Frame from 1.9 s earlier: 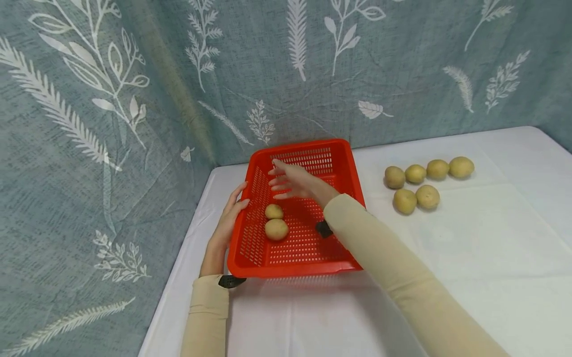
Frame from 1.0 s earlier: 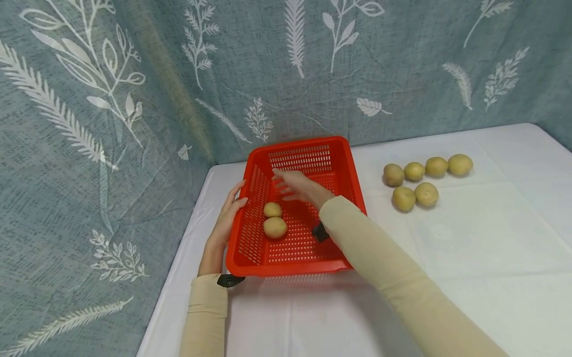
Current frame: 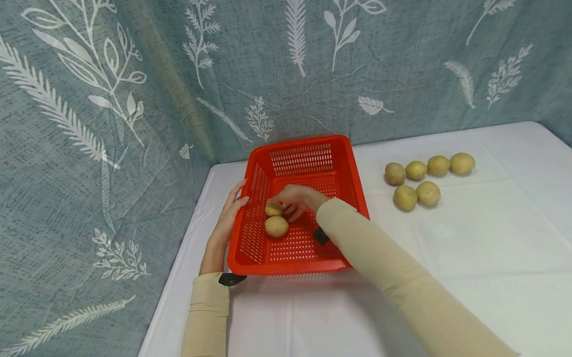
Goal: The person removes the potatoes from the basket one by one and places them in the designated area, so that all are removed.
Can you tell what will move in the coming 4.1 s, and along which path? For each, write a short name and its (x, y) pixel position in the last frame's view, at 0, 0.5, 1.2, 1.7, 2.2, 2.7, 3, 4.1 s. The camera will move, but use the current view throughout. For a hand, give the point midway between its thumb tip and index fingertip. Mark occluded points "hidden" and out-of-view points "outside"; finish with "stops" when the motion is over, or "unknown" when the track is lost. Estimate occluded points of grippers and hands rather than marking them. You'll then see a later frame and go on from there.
small yellow potato: (273, 209) (273, 209) (274, 210) (278, 206) (282, 193) (281, 182) (285, 176) (307, 155)
right hand: (261, 200) (258, 207) (259, 207) (262, 202) (267, 189) (265, 177) (267, 170) (291, 149)

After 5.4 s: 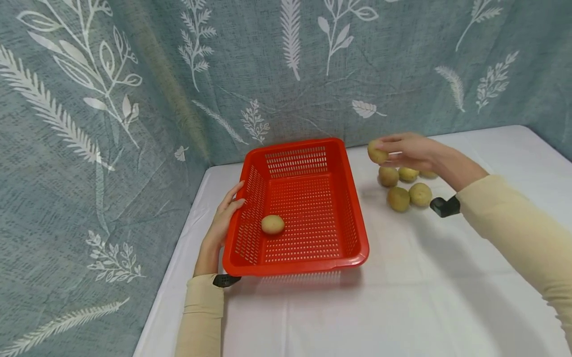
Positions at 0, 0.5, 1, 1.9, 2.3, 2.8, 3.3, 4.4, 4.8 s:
small yellow potato: (378, 152) (402, 161) (419, 167) (442, 185) (442, 192) stops
right hand: (362, 146) (386, 154) (402, 160) (422, 178) (426, 183) (422, 181) (424, 184) (435, 178) (443, 166)

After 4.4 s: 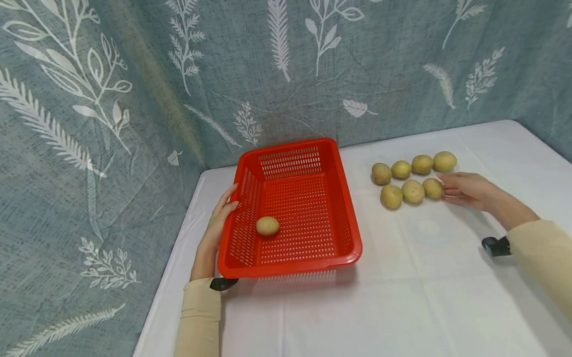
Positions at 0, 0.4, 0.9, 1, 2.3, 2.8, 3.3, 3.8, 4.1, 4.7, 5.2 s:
right hand: (427, 175) (434, 163) (430, 148) (425, 145) (374, 131) (354, 131) (335, 128) (314, 132) (296, 136) (274, 152) (258, 167)

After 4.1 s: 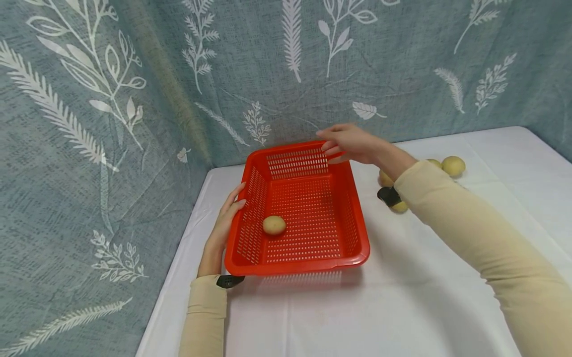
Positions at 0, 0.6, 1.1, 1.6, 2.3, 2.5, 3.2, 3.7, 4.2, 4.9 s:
right hand: (306, 136) (283, 152) (267, 166) (256, 181) (252, 183) (255, 182) (263, 183) (263, 193) (255, 205) (254, 224)

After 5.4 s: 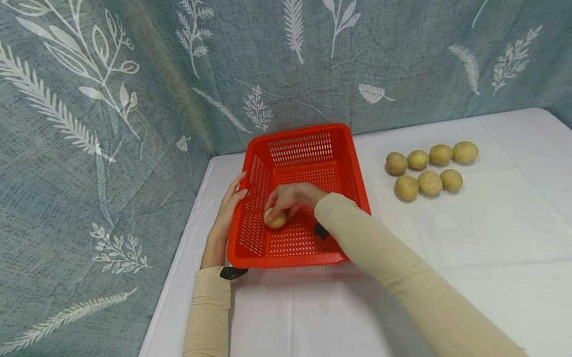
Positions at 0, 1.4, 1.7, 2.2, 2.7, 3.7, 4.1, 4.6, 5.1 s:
oval yellow potato: (275, 218) (277, 214) (275, 210) (271, 199) (278, 179) (306, 154) (323, 146) (356, 139) (383, 143)
right hand: (256, 216) (258, 211) (257, 206) (254, 197) (261, 176) (289, 149) (305, 140) (338, 132) (365, 134)

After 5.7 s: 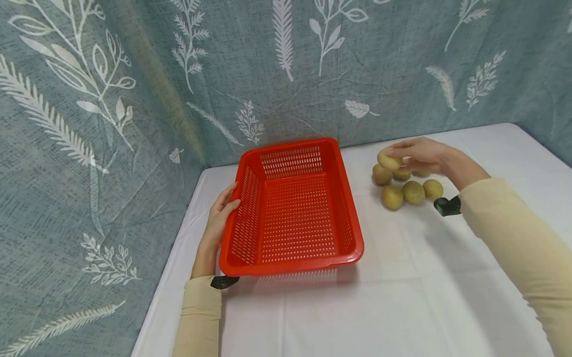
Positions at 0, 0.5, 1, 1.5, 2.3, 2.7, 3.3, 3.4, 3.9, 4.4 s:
oval yellow potato: (389, 160) (403, 163) (429, 167) (447, 173) (456, 186) stops
right hand: (371, 154) (387, 156) (411, 158) (432, 164) (438, 176) stops

